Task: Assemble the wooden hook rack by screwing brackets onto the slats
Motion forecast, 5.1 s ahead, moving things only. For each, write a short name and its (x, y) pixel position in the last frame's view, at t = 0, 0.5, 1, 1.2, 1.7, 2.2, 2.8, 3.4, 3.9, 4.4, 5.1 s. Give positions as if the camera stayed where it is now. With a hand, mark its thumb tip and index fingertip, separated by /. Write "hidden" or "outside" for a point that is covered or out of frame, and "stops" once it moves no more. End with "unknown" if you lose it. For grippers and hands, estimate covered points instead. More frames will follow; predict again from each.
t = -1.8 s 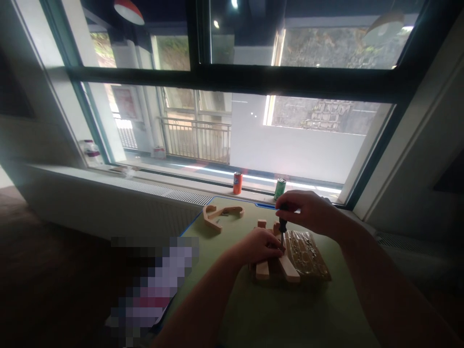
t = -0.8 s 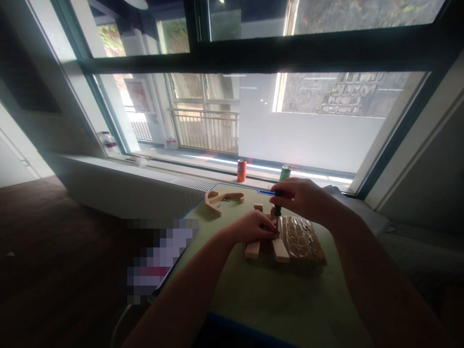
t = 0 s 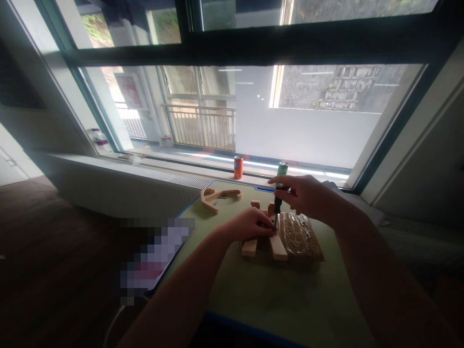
black-handled screwdriver: (278, 205) (276, 207) (279, 210) (281, 211) (278, 214) (279, 211) (278, 212) (279, 213) (273, 209) (274, 210) (275, 216)
left hand: (276, 236)/(278, 231) (281, 225)/(278, 220) (280, 225)/(279, 223) (282, 227)/(280, 223) (281, 226)/(280, 223) (280, 224)/(278, 221) (279, 227)/(279, 224) (278, 226)/(280, 224) (276, 229)/(280, 226) (277, 227)/(282, 227) (277, 233)/(280, 227)
right hand: (278, 193)/(273, 189) (273, 192)/(276, 194) (273, 195)/(281, 198) (274, 197)/(285, 202) (271, 200)/(281, 201) (277, 199)/(289, 200) (273, 198)/(283, 198) (275, 200)/(277, 201) (276, 203)/(270, 202) (273, 202)/(271, 195) (273, 199)/(289, 206)

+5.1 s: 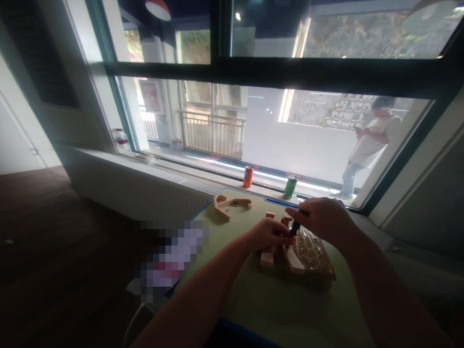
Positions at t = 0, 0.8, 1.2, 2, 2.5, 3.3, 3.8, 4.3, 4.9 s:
black-handled screwdriver: (294, 228) (333, 240) (319, 244) (331, 244) (330, 238) (328, 228) (328, 231) (328, 237) (322, 235)
curved wooden hook: (241, 202) (241, 202) (241, 202) (241, 202) (241, 202) (259, 160) (315, 229) (331, 231) (312, 246)
left hand: (295, 245)/(297, 239) (265, 214)/(266, 220) (266, 214)/(266, 217) (255, 211)/(258, 214) (255, 209)/(255, 205) (270, 185)/(273, 179) (300, 249)/(313, 255) (304, 231)/(311, 238) (296, 220)/(310, 227)
right hand: (294, 212)/(307, 220) (333, 226)/(327, 235) (323, 234)/(318, 242) (348, 226)/(339, 237) unknown

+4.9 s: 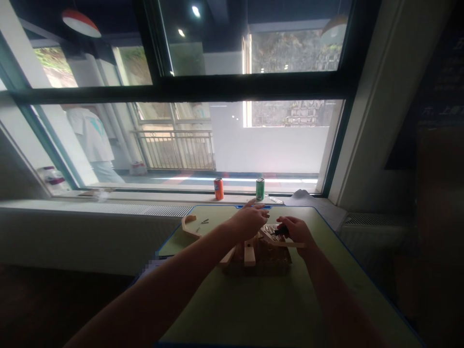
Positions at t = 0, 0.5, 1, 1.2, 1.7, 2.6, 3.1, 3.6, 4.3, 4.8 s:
black-handled screwdriver: (281, 230) (282, 231) (298, 221) (295, 222) (289, 225) (282, 230) (283, 232) (283, 237) (283, 237) (286, 235)
curved wooden hook: (276, 243) (262, 254) (268, 245) (265, 241) (265, 244) stops
left hand: (256, 223)/(269, 226) (257, 235)/(263, 233) (257, 233)/(260, 234) (257, 236)/(266, 234) (256, 236)/(261, 236) (257, 234)/(261, 233) (242, 226)/(248, 225) (212, 236)/(218, 232) (223, 224)/(222, 225) (216, 227)/(214, 222)
right hand: (280, 218)/(278, 221) (288, 213)/(284, 220) (309, 210)/(303, 212) (306, 210)/(301, 211) (299, 211)/(294, 213) (287, 217)/(285, 219) (284, 226)/(283, 226) stops

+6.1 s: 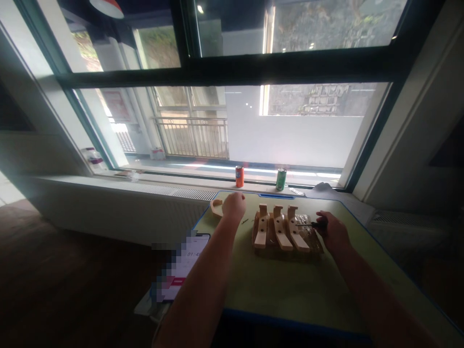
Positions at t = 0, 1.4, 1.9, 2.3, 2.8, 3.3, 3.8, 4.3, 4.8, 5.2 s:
black-handled screwdriver: (318, 224) (312, 227) (308, 228) (308, 226) (305, 219) (303, 220) (314, 225) (314, 229) (313, 225) (306, 226)
left hand: (244, 202)/(244, 200) (288, 221)/(294, 219) (293, 229)/(298, 232) unknown
right hand: (322, 213)/(319, 214) (302, 209)/(297, 213) (298, 213)/(294, 217) (296, 211)/(295, 216) (293, 206)/(290, 210) (292, 206)/(287, 209) (299, 207)/(296, 215) (304, 211)/(298, 218) (301, 210)/(297, 214) (293, 214)/(292, 215)

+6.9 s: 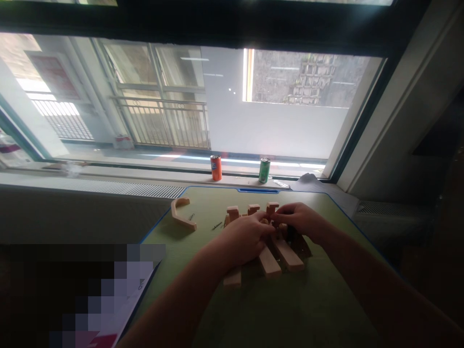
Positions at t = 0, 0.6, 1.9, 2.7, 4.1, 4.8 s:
left hand: (265, 239)/(279, 238) (265, 235)/(276, 226) (277, 242)/(278, 219) (279, 238)/(276, 229) (277, 232)/(269, 228) (277, 232)/(269, 225)

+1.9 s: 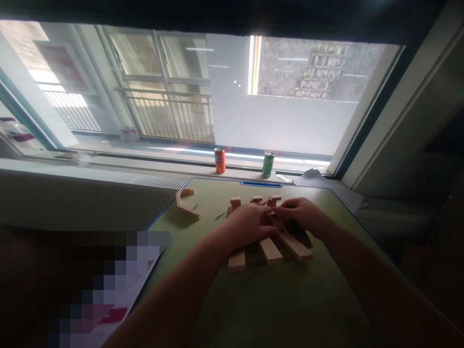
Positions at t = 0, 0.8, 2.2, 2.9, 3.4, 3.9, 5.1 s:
black-handled screwdriver: (295, 228) (294, 224) (289, 221) (290, 220) (292, 220) (302, 215) (292, 218)
curved wooden hook: (289, 239) (285, 238) (283, 234) (284, 234) (284, 234) (287, 229) (288, 230)
left hand: (278, 232)/(280, 211) (280, 228)/(278, 220) (278, 223)/(271, 219) (278, 223)/(271, 217) (277, 222)/(273, 217) (270, 214)/(274, 214) (275, 222)/(276, 215)
right hand: (276, 209)/(278, 215) (275, 213)/(276, 215) (272, 208)/(273, 211) (273, 206)/(273, 211) (275, 206)/(276, 211) (284, 199)/(283, 204) (275, 201)/(279, 205)

